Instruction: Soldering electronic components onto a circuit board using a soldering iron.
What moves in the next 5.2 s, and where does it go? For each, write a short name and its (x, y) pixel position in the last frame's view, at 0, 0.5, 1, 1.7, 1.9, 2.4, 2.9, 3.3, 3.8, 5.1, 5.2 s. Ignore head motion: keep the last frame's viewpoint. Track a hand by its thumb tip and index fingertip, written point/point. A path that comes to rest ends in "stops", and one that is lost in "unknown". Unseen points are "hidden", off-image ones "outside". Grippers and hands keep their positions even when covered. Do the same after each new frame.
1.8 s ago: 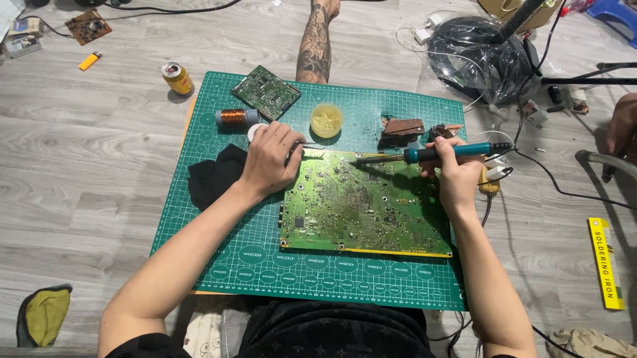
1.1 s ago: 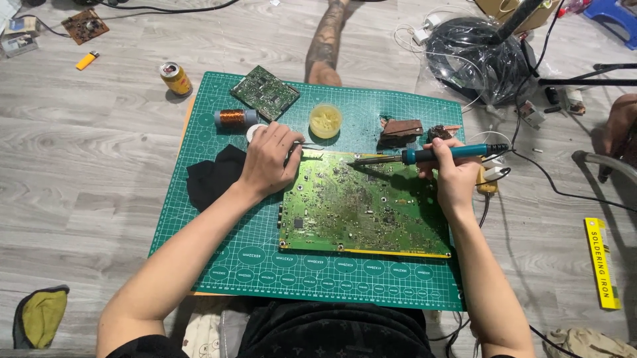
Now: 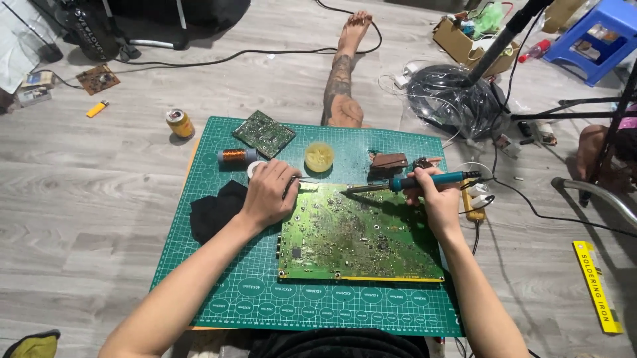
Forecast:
teal soldering iron: (408, 183) (408, 182) (407, 184) (410, 183) (408, 187) (402, 191) (403, 189) (405, 191) (403, 191) (394, 194) (392, 193)
right hand: (419, 170)/(411, 176) (419, 170)/(412, 176) (419, 170)/(411, 177) (422, 168)/(417, 178) (415, 171)/(414, 182) (405, 176)/(404, 187) (408, 175)/(408, 186) (411, 176)/(411, 187) (408, 176)/(408, 187) (396, 182)/(395, 190) (395, 181)/(394, 188)

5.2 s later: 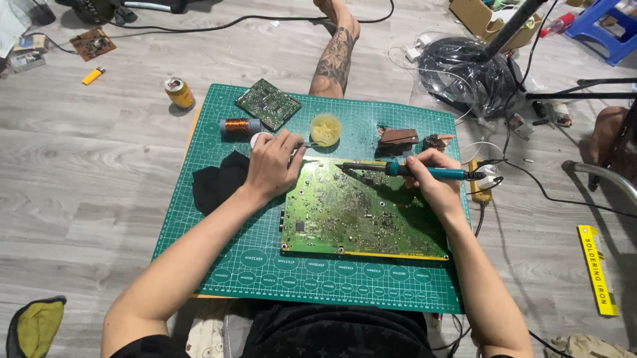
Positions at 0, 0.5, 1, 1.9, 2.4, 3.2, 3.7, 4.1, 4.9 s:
right hand: (408, 158)/(407, 165) (409, 158)/(408, 165) (406, 161)/(406, 166) (405, 159)/(405, 164) (403, 160)/(404, 165) (398, 167)/(398, 170) stops

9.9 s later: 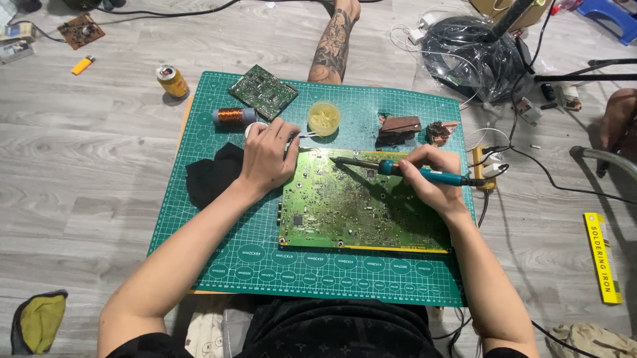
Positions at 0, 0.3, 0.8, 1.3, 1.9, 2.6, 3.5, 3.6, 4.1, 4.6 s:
metal tweezers: (298, 136) (298, 136) (299, 136) (298, 137) (297, 137) (256, 110) (299, 126) stops
left hand: (299, 137)/(299, 133) (300, 137)/(300, 133) (300, 138)/(299, 133) (300, 139)/(299, 133) (299, 139)/(299, 134) (271, 106)/(268, 86) (292, 136)/(303, 120) (290, 137)/(301, 118) (289, 137)/(299, 120) (290, 137)/(300, 124)

